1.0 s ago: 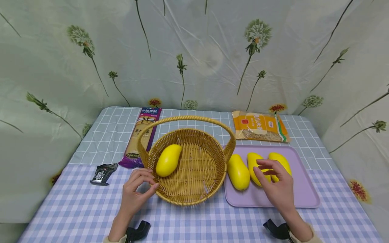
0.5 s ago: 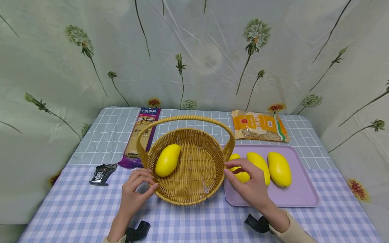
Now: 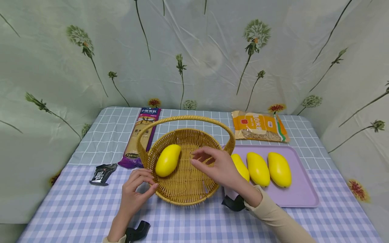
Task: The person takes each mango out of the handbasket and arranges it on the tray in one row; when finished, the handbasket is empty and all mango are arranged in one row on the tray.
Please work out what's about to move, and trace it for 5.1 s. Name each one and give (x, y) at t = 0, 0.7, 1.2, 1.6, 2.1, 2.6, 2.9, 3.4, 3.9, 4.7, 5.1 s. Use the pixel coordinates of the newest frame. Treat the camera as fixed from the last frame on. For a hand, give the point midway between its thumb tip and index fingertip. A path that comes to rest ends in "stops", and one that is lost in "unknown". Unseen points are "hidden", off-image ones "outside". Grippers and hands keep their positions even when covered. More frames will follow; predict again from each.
yellow mango: (168, 160) (168, 160) (167, 161) (168, 160) (169, 160) (170, 161) (172, 161) (176, 162) (181, 163) (189, 157) (192, 160)
right hand: (190, 160) (174, 153) (170, 156) (168, 155) (165, 154) (164, 153) (166, 154) (169, 157) (173, 157) (183, 153) (186, 156)

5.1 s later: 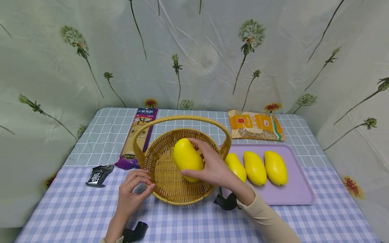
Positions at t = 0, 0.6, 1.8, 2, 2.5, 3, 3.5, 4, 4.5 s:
yellow mango: (188, 159) (205, 168) (273, 157) (281, 158) (296, 157) (300, 161) (297, 166) (296, 167) hidden
right hand: (182, 156) (203, 168) (276, 156) (285, 156) (302, 156) (306, 160) (303, 164) (301, 164) unknown

